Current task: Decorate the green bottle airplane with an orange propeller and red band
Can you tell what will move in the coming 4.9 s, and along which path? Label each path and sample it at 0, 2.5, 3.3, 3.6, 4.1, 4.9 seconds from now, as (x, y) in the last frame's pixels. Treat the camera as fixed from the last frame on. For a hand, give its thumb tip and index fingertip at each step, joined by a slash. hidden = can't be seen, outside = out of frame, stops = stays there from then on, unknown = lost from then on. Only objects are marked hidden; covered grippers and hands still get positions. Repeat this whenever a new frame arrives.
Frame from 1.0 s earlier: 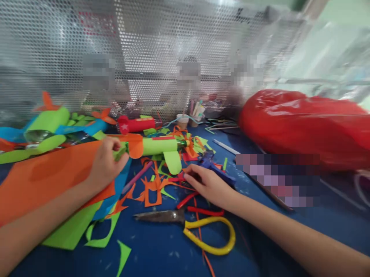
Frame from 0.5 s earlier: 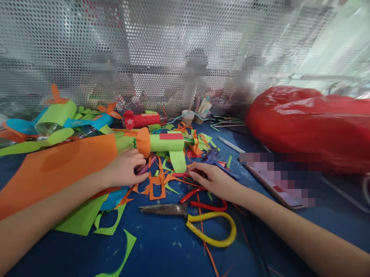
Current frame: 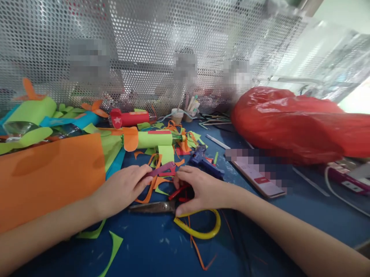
purple marker pen: (161, 170) (149, 158) (149, 153) (167, 163) (177, 161) (202, 141)
orange paper offcut with holes: (150, 189) (150, 189) (150, 189) (150, 189) (150, 189) (162, 154)
left hand: (152, 177)/(151, 178) (147, 163)/(145, 169) (147, 158)/(148, 163) (163, 178)/(165, 176) (171, 179)/(171, 173) (167, 148)/(172, 149)
right hand: (176, 215)/(178, 189) (192, 124)/(193, 124) (171, 152)/(167, 145) (171, 174)/(159, 167) (170, 153)/(175, 158) (201, 126)/(201, 136)

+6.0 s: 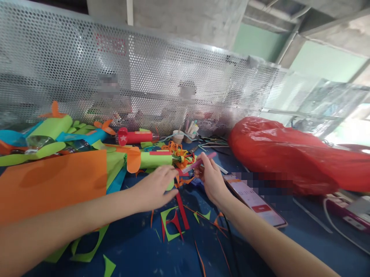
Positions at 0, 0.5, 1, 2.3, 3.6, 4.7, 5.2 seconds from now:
green bottle airplane with red band: (154, 160) (154, 160) (156, 164) (158, 162) (144, 168) stops
purple marker pen: (198, 163) (195, 166) (187, 168) (196, 168) (183, 195) (183, 190) (193, 174)
left hand: (178, 195)/(182, 177) (176, 219)/(181, 223) (169, 210)/(174, 194) (148, 169)/(159, 150) (169, 206)/(174, 215) (176, 202)/(179, 199) (139, 189)/(154, 188)
right hand: (200, 152)/(198, 160) (197, 153)/(195, 163) (183, 163)/(185, 168) (188, 163)/(185, 161) (161, 193)/(171, 200) (166, 184)/(177, 193) (191, 162)/(190, 172)

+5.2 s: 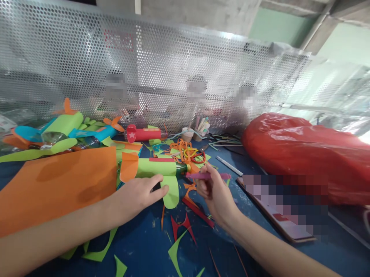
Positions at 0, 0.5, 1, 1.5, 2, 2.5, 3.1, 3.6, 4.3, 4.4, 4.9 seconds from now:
green bottle airplane with red band: (155, 167) (154, 174) stops
purple marker pen: (207, 176) (191, 193) (185, 193) (186, 195) (189, 195) (186, 199) (187, 193) (192, 195) (181, 195) (181, 195) (182, 193)
left hand: (148, 189)/(164, 188) (158, 210)/(164, 206) (165, 235)/(169, 217) (165, 236)/(169, 218) (165, 235)/(169, 216) (164, 236)/(170, 220) stops
right hand: (205, 162)/(204, 173) (181, 184)/(183, 192) (176, 187)/(184, 193) (176, 189)/(184, 194) (181, 190)/(188, 196) (176, 194)/(184, 199) (178, 188)/(186, 194) (183, 192)/(190, 197) (172, 189)/(178, 195) (172, 189)/(179, 195) (174, 186)/(180, 191)

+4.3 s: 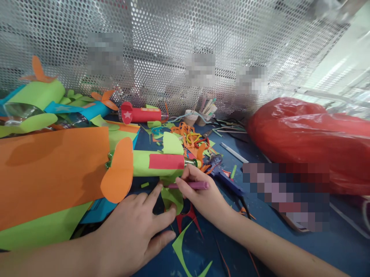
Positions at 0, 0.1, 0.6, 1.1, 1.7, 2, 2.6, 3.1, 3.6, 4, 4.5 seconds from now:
purple marker pen: (188, 185) (188, 186) (189, 183) (195, 180) stops
right hand: (177, 179)/(185, 186) (177, 179)/(185, 185) (180, 175)/(187, 181) (184, 171)/(192, 179) stops

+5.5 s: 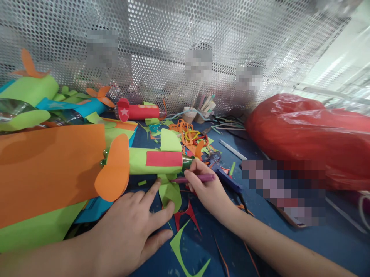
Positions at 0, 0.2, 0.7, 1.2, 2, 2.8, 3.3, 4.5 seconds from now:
purple marker pen: (194, 178) (194, 178) (199, 175) (190, 183) stops
right hand: (184, 170)/(193, 178) (184, 170)/(193, 178) (189, 163)/(195, 174) (177, 175)/(187, 181) stops

